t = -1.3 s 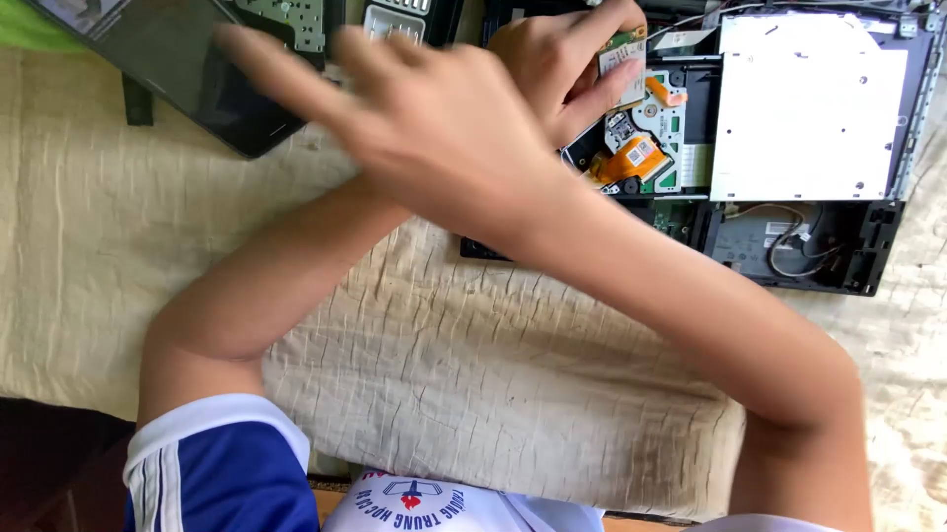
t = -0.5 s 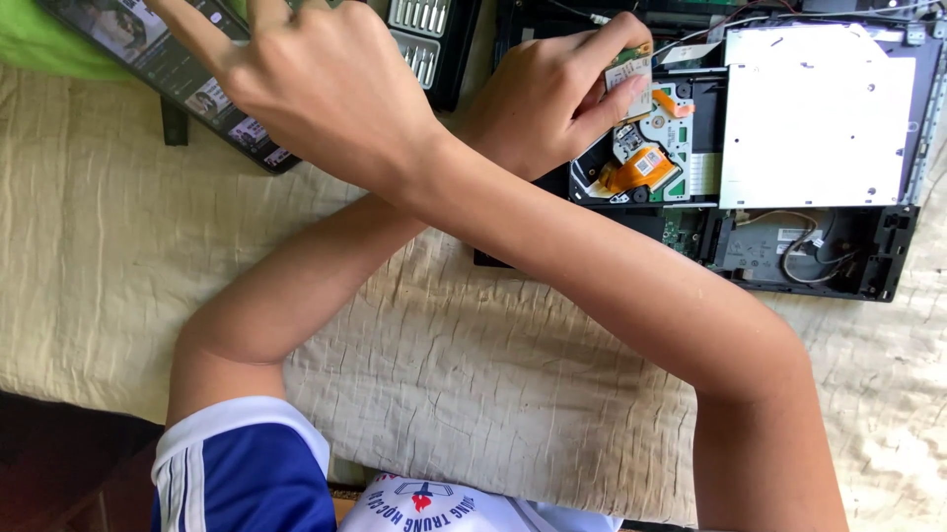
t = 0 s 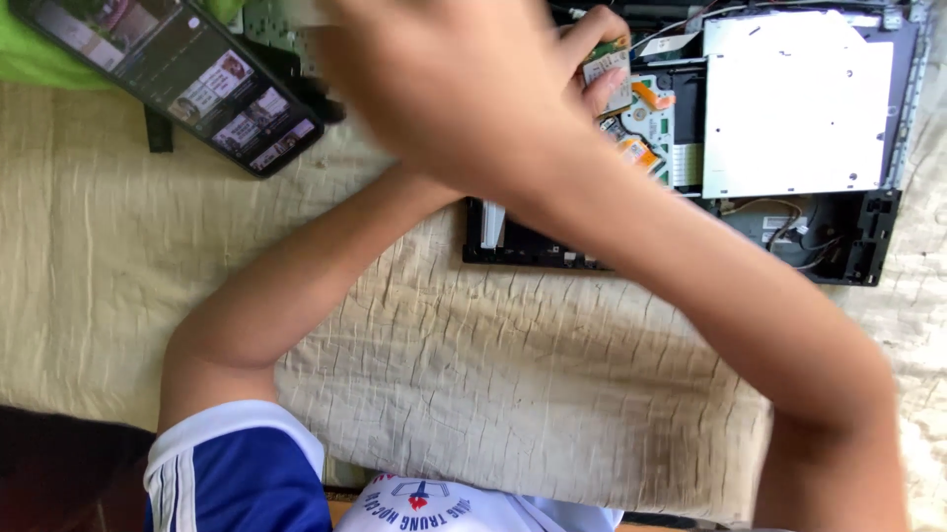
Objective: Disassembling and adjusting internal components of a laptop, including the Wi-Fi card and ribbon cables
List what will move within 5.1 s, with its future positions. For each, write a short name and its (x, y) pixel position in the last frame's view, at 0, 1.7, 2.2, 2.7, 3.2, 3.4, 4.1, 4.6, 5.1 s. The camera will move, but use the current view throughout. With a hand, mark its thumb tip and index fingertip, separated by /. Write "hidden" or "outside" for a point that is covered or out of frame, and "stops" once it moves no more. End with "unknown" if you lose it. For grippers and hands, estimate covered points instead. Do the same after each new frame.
Wi-Fi card with white label: (607, 77) (584, 41) (576, 52) stops
silver precision screwdriver: hidden (744, 57) (757, 60) (745, 82) (761, 75) (751, 79) (739, 87) stops
left hand: (616, 94)/(621, 50) (644, 94)/(645, 32) (673, 207)/(683, 126) (664, 207)/(686, 122) stops

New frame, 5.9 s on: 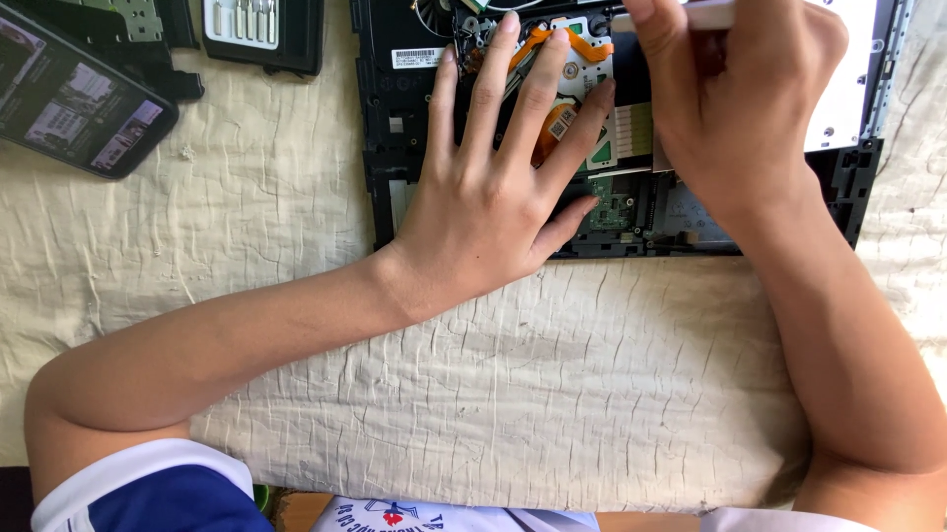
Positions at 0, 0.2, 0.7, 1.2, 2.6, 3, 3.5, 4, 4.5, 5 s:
silver precision screwdriver: (692, 16) (685, 15) (698, 20) (696, 33) (661, 51) (650, 57) (650, 47) (644, 58) (652, 55) (656, 53)
left hand: (601, 187)/(612, 84) (600, 187)/(613, 83) (597, 180)/(611, 83) (594, 169)/(630, 102) (590, 171)/(616, 105) (591, 170)/(614, 103) (587, 170)/(614, 100) (589, 168)/(610, 105) (589, 167)/(620, 102) (589, 164)/(619, 101)
right hand: outside outside outside/(703, 25) (663, 8)/(693, 43) (597, 34)/(661, 32) (613, 40)/(636, 33) (618, 28)/(641, 18) (612, 42)/(614, 10) (610, 41)/(621, 19) (601, 45)/(624, 13)

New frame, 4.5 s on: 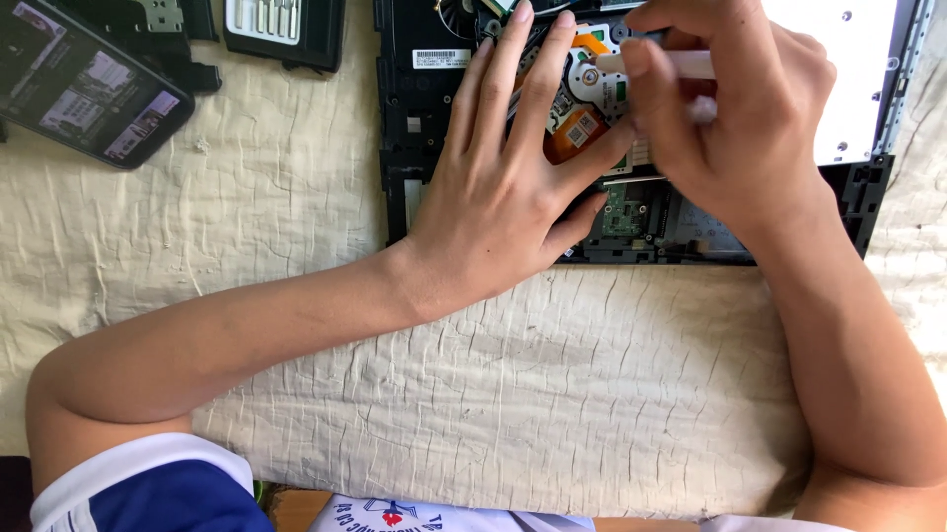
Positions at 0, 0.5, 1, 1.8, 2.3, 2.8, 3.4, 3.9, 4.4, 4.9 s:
silver precision screwdriver: (676, 64) (680, 62) (676, 60) (680, 58) (652, 62) (672, 59) (666, 69) (659, 75) (656, 80) (665, 84)
right hand: (635, 48)/(646, 27) (626, 51)/(649, 20) (624, 54)/(652, 8) (638, 38)/(645, 23) (625, 43)/(632, 43) (632, 34)/(641, 21) (635, 38)/(632, 32) (623, 52)/(636, 42) (629, 51)/(628, 42) (620, 55)/(635, 31)

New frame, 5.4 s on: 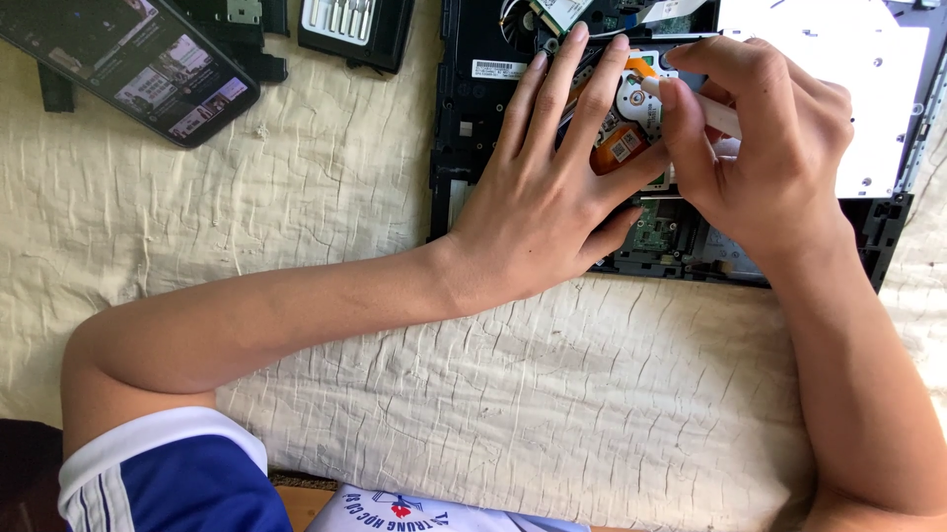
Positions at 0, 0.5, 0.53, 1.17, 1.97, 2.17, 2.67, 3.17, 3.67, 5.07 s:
silver precision screwdriver: (709, 109) (720, 84) (723, 79) (724, 114) (724, 158) (735, 147) (715, 157) (723, 164) (718, 162) (771, 129)
left hand: (639, 195)/(689, 129) (639, 197)/(691, 130) (640, 196)/(694, 127) (624, 201)/(654, 109) (612, 134)/(680, 108) (626, 135)/(681, 109) (618, 134)/(678, 111) (597, 131)/(658, 117) (608, 120)/(659, 116) (597, 111)/(683, 106)
right hand: (675, 77)/(685, 60) (676, 68)/(716, 30) (681, 64)/(726, 23) unknown

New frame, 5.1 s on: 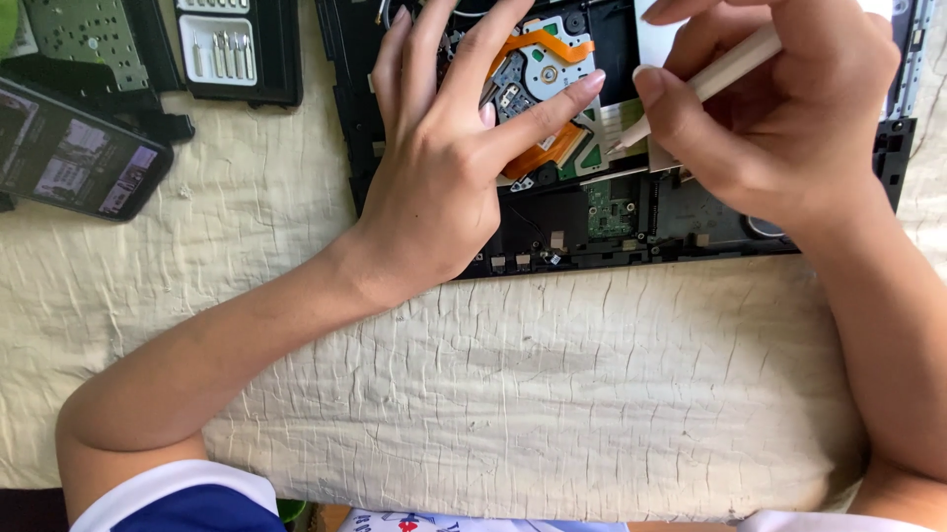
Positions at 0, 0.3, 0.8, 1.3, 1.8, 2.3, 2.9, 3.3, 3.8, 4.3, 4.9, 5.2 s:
silver precision screwdriver: (710, 80) (679, 113) (676, 111) (661, 150) (647, 157) (654, 159) (658, 155) (653, 154) (664, 151) (657, 156) (642, 159) (594, 146)
left hand: (512, 98)/(600, 75) (519, 101)/(599, 78) (507, 103)/(598, 79) (500, 104)/(597, 78) (514, 105)/(594, 80) (503, 114)/(589, 87) (493, 117)/(593, 88) (499, 121)/(590, 85) (475, 125)/(590, 85) (467, 117)/(576, 68) (415, 119)/(411, 9) (439, 190)/(438, 103)
right hand: (642, 66)/(667, 37) (618, 94)/(631, 69) (611, 97)/(627, 69) (587, 168)/(631, 83) (592, 144)/(627, 97) (605, 130)/(629, 98) (609, 132)/(627, 97) (592, 145)/(622, 102) (612, 136)/(623, 97) (592, 149)/(605, 91) (597, 145)/(603, 106) (562, 154)/(585, 134)

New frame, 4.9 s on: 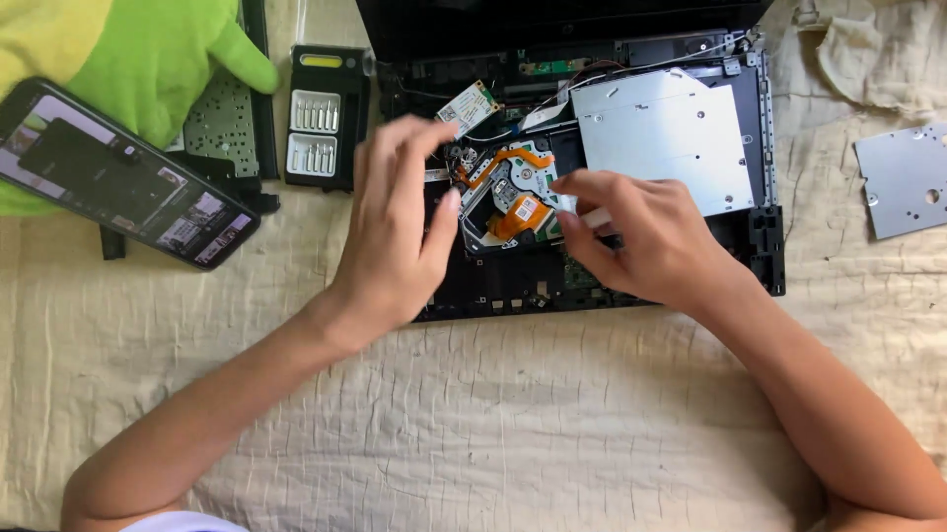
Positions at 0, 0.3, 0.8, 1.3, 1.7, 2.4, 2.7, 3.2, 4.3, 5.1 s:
silver precision screwdriver: (595, 219) (563, 208) (549, 140) (548, 137) (543, 147) (536, 140) (535, 147) (526, 156) stops
left hand: (450, 190)/(455, 130) (462, 237)/(462, 184) (456, 233)/(477, 186) (459, 236)/(473, 183) (457, 236)/(480, 194) (455, 236)/(475, 180) (454, 236)/(475, 183) (450, 236)/(468, 190) (456, 229)/(440, 156) (454, 231)/(441, 159)
right hand: (566, 211)/(568, 186) (543, 213)/(557, 201) (512, 169)/(548, 158) (500, 130)/(522, 142) (493, 142)/(522, 150) (488, 149)/(515, 118) (498, 136)/(507, 121) (507, 144)/(493, 124) (508, 141)/(500, 138) (500, 146)/(502, 133)

